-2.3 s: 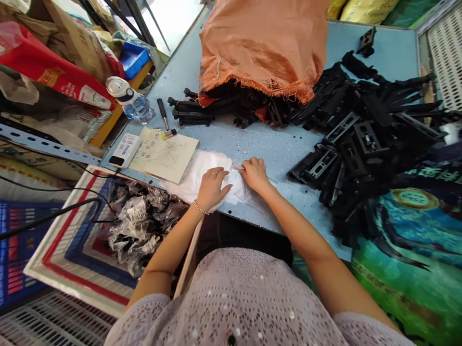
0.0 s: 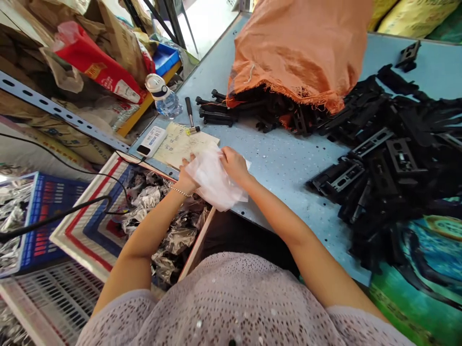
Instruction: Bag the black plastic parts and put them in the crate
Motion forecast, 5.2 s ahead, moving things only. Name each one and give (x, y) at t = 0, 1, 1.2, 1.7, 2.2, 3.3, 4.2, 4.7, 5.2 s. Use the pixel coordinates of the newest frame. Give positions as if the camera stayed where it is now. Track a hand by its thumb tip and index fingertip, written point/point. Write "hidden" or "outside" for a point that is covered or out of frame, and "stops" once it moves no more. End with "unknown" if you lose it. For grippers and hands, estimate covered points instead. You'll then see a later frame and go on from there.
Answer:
stack of clear plastic bags: (215, 178) (233, 177) stops
black plastic part: (323, 177) (326, 177) (311, 168) (278, 192) (268, 197) hidden (312, 207) (312, 207) (294, 204)
black plastic part: hidden hidden hidden hidden hidden (290, 192) (321, 202) stops
black plastic part: hidden hidden hidden hidden hidden (368, 185) (343, 185) (283, 195) (253, 189)
left hand: (203, 173)/(201, 156) (232, 187)/(234, 173) (273, 185)/(273, 178) (284, 190)/(279, 184) (278, 196)/(277, 185) (278, 180)/(280, 178) (264, 186)/(254, 174) (283, 193)/(273, 175) (256, 187)/(248, 186)
right hand: (223, 156)/(221, 157) (319, 186)/(310, 173) (305, 188)/(295, 179) (289, 204)/(290, 198) (288, 173)/(287, 184) (296, 197)/(291, 191) (336, 190)/(356, 179) (298, 176)/(289, 190) (292, 202)/(292, 207)

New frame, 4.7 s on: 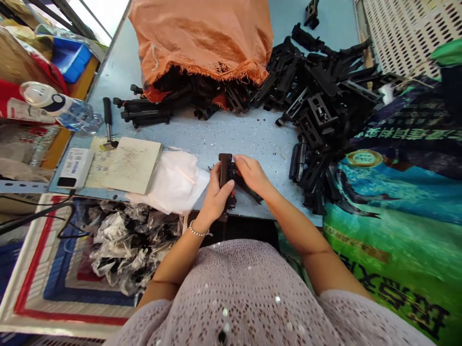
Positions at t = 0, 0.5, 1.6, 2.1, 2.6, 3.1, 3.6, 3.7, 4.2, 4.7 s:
black plastic part: (249, 188) (245, 185) hidden hidden (253, 189) (253, 189) (253, 189) (258, 185) (276, 186) (276, 186)
black plastic part: (226, 183) (204, 184) (239, 179) stops
black plastic part: hidden hidden (231, 184) (213, 175) (210, 179) (214, 180) stops
black plastic part: (297, 161) (297, 161) (297, 161) (297, 161) (298, 159) (234, 182) (204, 177) (198, 178) (223, 181) (173, 185)
left hand: (229, 179)/(219, 164) (209, 180)/(204, 180) (236, 186)/(235, 164) (223, 179)/(210, 156) (209, 176)/(204, 174) (237, 185)/(236, 170) (204, 178)/(207, 174) (202, 177)/(200, 173) (215, 185)/(223, 173) (174, 185)/(174, 187)
right hand: (236, 159)/(236, 173) (247, 182)/(250, 186) (241, 182)/(234, 174) (224, 186)/(231, 193) (300, 163)/(304, 158) (246, 176)/(245, 177) (239, 198)/(241, 201) (249, 194)/(250, 184) (230, 206)/(230, 187) (196, 194)/(188, 193)

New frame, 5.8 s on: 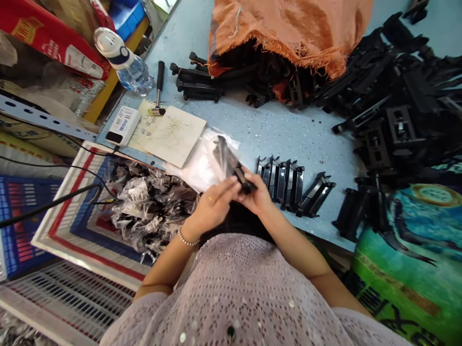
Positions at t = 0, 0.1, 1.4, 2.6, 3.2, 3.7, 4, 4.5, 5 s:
black plastic part: (265, 172) (265, 172) (256, 183) (231, 163) (189, 207) hidden hidden hidden hidden
black plastic part: (232, 166) (242, 159) hidden hidden hidden hidden hidden hidden hidden
clear plastic bag: (226, 160) (240, 154) hidden hidden hidden hidden hidden hidden hidden
clear plastic bag: hidden hidden (219, 170) (232, 160) (198, 204) hidden hidden hidden hidden
clear plastic bag: hidden hidden hidden hidden hidden hidden hidden (190, 211) (225, 178)
left hand: (220, 193)/(234, 181) (218, 192)/(234, 179) (217, 177)/(218, 176) (223, 197)/(239, 183) (188, 216)/(192, 206) (190, 211)/(185, 209) (187, 208)/(187, 205) (190, 196)/(188, 204) (215, 178)/(224, 177)
right hand: (244, 173)/(234, 166) (239, 176)/(246, 157) (264, 191)/(263, 178) (232, 176)/(236, 162) (216, 184)/(219, 169) (221, 183)/(217, 176) (226, 186)/(221, 181) (204, 209)/(202, 200) (271, 178)/(276, 174)

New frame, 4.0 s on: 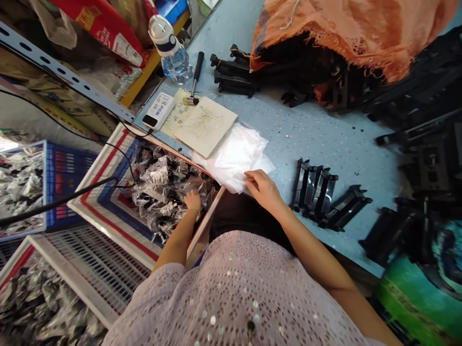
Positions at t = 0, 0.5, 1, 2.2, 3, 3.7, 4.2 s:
black plastic part: (323, 195) (323, 195) (323, 195) (323, 195) (323, 193) (284, 174) (281, 165)
black plastic part: (304, 186) (304, 186) (305, 187) (270, 166) hidden hidden hidden
clear plastic bag: hidden (208, 201) (252, 173) (269, 165) hidden hidden hidden
left hand: (201, 198)/(201, 196) (210, 186)/(207, 194) (242, 172)/(250, 172) (267, 212)/(283, 196) (179, 162)/(177, 162) (247, 164)/(237, 164) (237, 164)/(247, 160)
right hand: (248, 182)/(244, 176) (226, 201)/(225, 192) (298, 182)/(303, 179) (268, 185)/(273, 181) (319, 189)/(311, 184) (282, 184)/(272, 177) (281, 174)/(278, 166)

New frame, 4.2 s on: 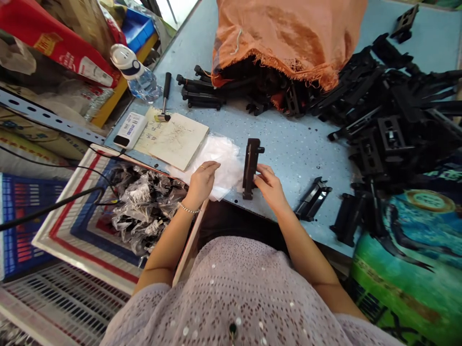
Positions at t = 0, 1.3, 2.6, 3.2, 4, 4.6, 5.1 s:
black plastic part: (313, 199) (313, 199) (269, 185) (266, 187) hidden hidden hidden
black plastic part: (347, 218) (347, 218) (347, 218) (347, 218) (351, 209) (280, 199) (258, 187)
clear plastic bag: (225, 176) (142, 186) hidden hidden hidden hidden hidden
clear plastic bag: hidden (247, 194) (246, 171) (260, 180) hidden hidden hidden
left hand: (213, 172)/(222, 167) (143, 181)/(141, 179) (236, 171)/(246, 158) (242, 187)/(258, 170) unknown
right hand: (252, 176)/(250, 169) (246, 183)/(243, 172) (269, 189)/(263, 183) (264, 182)/(262, 166) (332, 202)/(332, 197) (285, 202)/(281, 194) (275, 162)/(268, 175)

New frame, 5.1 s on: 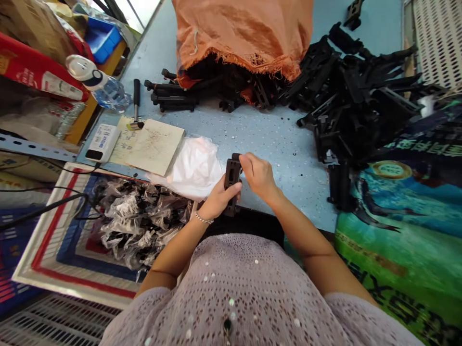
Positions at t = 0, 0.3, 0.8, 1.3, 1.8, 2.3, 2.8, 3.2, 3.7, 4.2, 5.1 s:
black plastic part: (232, 181) (238, 171) (243, 163) (244, 169) stops
black plastic part: (339, 185) (339, 185) (322, 181) (265, 171) (265, 171) (277, 170) (293, 169) stops
black plastic part: hidden hidden hidden hidden (336, 119) (270, 174) (246, 167) (267, 175) (265, 178) stops
black plastic part: hidden hidden hidden hidden hidden (336, 138) (336, 138) (303, 147) (261, 169) (252, 178) (252, 179)
black plastic part: hidden hidden hidden hidden hidden (358, 145) (358, 145) (358, 145) (358, 145) (351, 140) (271, 171)
left hand: (239, 182)/(237, 177) (236, 164)/(241, 164) (263, 182)/(256, 160) (260, 168)/(254, 152) (265, 188)/(257, 162) (281, 172)/(279, 165) (257, 175)/(247, 153) (276, 175)/(266, 150) (264, 158)/(262, 155) (248, 174)/(246, 159) (260, 160)/(267, 166)
right hand: (245, 154)/(244, 168) (236, 190)/(242, 196) (322, 180)/(317, 175) (273, 168)/(267, 183) (327, 129)/(344, 123) (294, 150)/(288, 161) (295, 159)/(289, 163) (310, 167)/(306, 161) (269, 175)/(267, 187) (353, 139)/(345, 137) (275, 173)/(270, 183)

